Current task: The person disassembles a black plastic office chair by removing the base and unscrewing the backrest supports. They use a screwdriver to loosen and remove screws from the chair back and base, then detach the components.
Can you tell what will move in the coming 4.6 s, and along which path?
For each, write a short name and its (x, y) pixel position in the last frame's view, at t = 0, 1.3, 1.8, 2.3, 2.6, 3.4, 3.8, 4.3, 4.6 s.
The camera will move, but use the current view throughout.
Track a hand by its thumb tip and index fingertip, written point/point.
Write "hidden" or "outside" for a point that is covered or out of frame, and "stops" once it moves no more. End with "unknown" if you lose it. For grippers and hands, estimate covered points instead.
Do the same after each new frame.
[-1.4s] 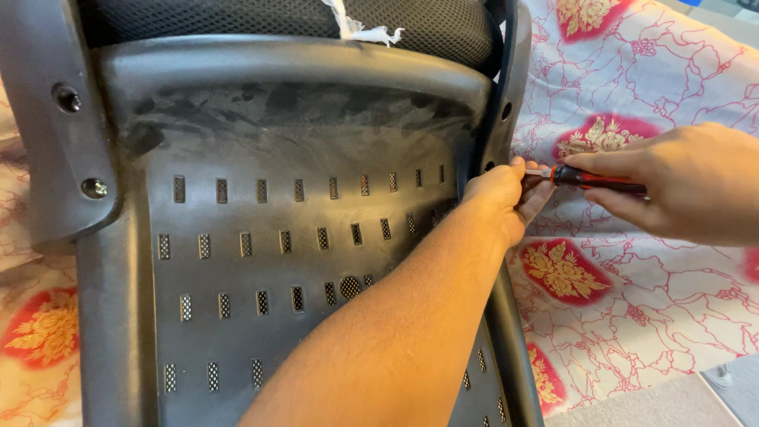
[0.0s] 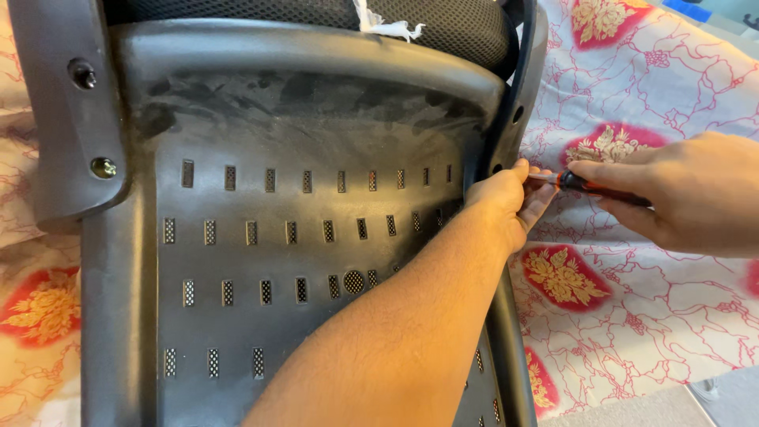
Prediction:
red and black screwdriver: (586, 184) (601, 189) (605, 183) (606, 161) (598, 167) (613, 182) (613, 183) (609, 179) (603, 191)
left hand: (525, 159)/(538, 170) (521, 164)/(531, 170) (521, 161)/(531, 167) (506, 157)/(520, 160) (519, 165)/(520, 176) (602, 197)/(623, 150) (580, 201)/(616, 158) (589, 195)/(614, 154) (572, 196)/(593, 166)
right hand: (602, 192)/(585, 168) (610, 220)/(594, 179) (598, 200)/(587, 172) (667, 116)/(654, 126) (716, 105)/(666, 151) (739, 146)/(692, 183) (725, 146)/(686, 177) (716, 145)/(681, 173) (705, 164)/(671, 187)

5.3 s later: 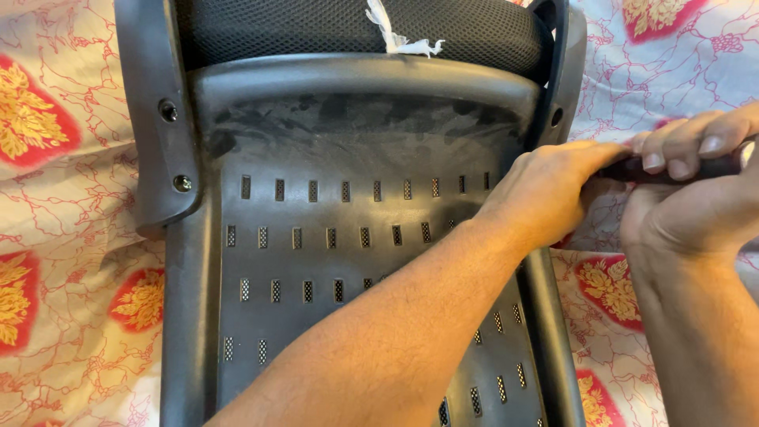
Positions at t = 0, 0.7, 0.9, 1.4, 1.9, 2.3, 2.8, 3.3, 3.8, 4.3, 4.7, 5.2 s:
red and black screwdriver: (634, 170) (635, 171) (618, 174) (619, 175) (612, 175) (614, 177) (620, 192) (623, 186) (623, 182) (613, 189) (627, 170) (617, 154)
left hand: (595, 186)/(640, 135) (593, 185)/(621, 151) (603, 193)/(607, 158) (609, 193)/(611, 144) (606, 192)/(629, 146) (605, 192)/(611, 149) (593, 211)/(616, 156) (591, 203)/(615, 158) (604, 195)/(612, 158) (594, 193)/(589, 159) (600, 186)/(599, 154) (597, 177)/(603, 136)
right hand: (739, 124)/(711, 149) (718, 155)/(697, 173) (735, 125)/(712, 145) (732, 120)/(713, 138) (721, 126)/(706, 138) (720, 132)/(706, 141) (705, 158)/(696, 163) (712, 151)/(704, 153) (712, 142)/(708, 142) (688, 164)/(690, 158) (709, 123)/(710, 116) (650, 139)/(691, 124)

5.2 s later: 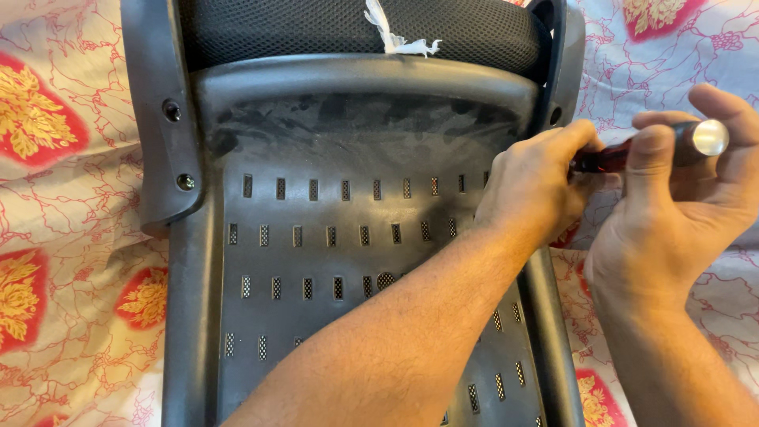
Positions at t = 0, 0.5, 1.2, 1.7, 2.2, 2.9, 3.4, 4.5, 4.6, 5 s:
red and black screwdriver: (617, 157) (599, 158) (624, 149) (633, 147) (637, 137) (639, 147) (637, 148) (658, 141) (667, 137) (656, 138)
left hand: (597, 180)/(603, 138) (592, 175)/(588, 142) (612, 187)/(588, 97) (552, 193)/(513, 144) (552, 195)/(520, 162) (554, 193)/(517, 165) (552, 191)/(514, 165) (536, 188)/(514, 164) stops
right hand: (649, 142)/(691, 128) (604, 145)/(670, 103) (652, 132)/(710, 103) (658, 147)/(721, 119) (668, 150)/(736, 99) (671, 159)/(724, 119) (666, 156)/(732, 110) (700, 157)/(727, 104) (717, 153)/(740, 99) (700, 153)/(716, 112)

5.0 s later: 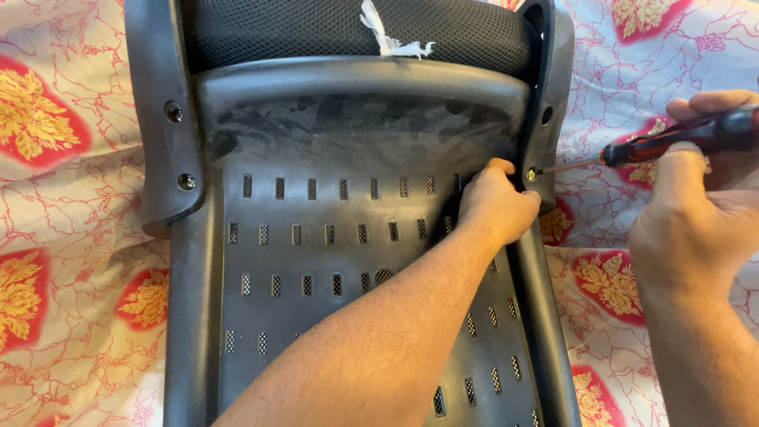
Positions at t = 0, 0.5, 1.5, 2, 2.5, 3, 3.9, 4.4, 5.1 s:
red and black screwdriver: (643, 147) (631, 150) (629, 143) (623, 144) (625, 141) (624, 137) (633, 131) (628, 136) (625, 139)
right hand: (684, 161)/(697, 123) (658, 159)/(719, 108) (659, 150)/(719, 95) (646, 149)/(706, 111) (661, 138)/(725, 85) (644, 140)/(709, 91) (666, 137)/(737, 73) (663, 136)/(722, 90) (655, 134)/(723, 89)

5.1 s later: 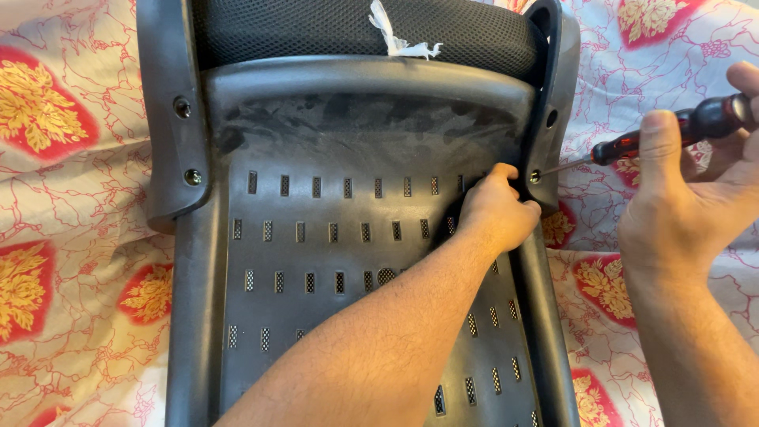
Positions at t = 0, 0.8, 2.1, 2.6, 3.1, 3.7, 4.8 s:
red and black screwdriver: (626, 145) (630, 143) (640, 147) (629, 144) (638, 140) (636, 140) (595, 173)
left hand: (537, 210)/(513, 175) (536, 209)/(513, 174) (535, 211)/(513, 176) (535, 210)/(513, 177) (535, 210)/(512, 177) (536, 210)/(513, 177) (497, 203)/(486, 179)
right hand: (656, 140)/(723, 97) (667, 138)/(729, 97) (685, 145)/(733, 92) (656, 149)/(723, 101) (669, 142)/(737, 90) (678, 150)/(733, 91) (618, 172)/(697, 147)

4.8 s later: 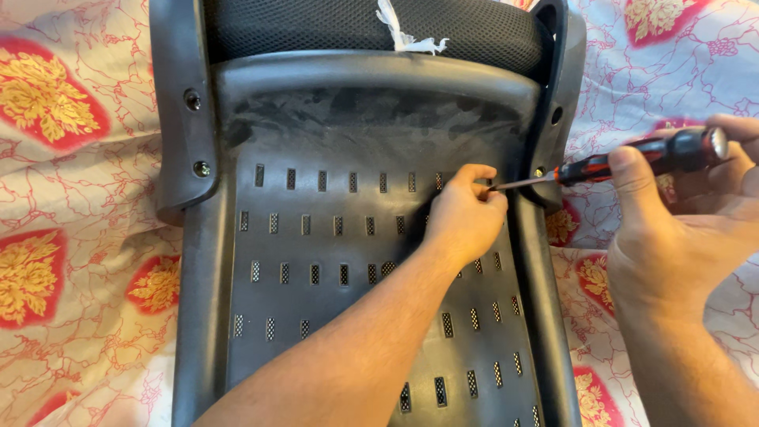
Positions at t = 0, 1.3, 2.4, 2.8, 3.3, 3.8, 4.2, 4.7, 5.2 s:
red and black screwdriver: (599, 167) (378, 237) (192, 189) (182, 200) (150, 246) (129, 230) (129, 214) (81, 164) (138, 155)
left hand: (500, 197)/(489, 173) (198, 229)/(131, 209) (159, 207)/(100, 192) (154, 181)/(195, 205) (140, 180)/(167, 209) (138, 167)/(160, 187) (140, 161)/(169, 180) (132, 197)/(112, 64) (162, 123)/(142, 105)
right hand: (622, 167)/(701, 142) (390, 237)/(453, 203) (188, 211)/(210, 152) (144, 230)/(141, 176) (83, 281)/(65, 221) (56, 273)/(47, 202) (52, 259)/(33, 193) (89, 198)/(54, 118) (125, 227)/(138, 130)

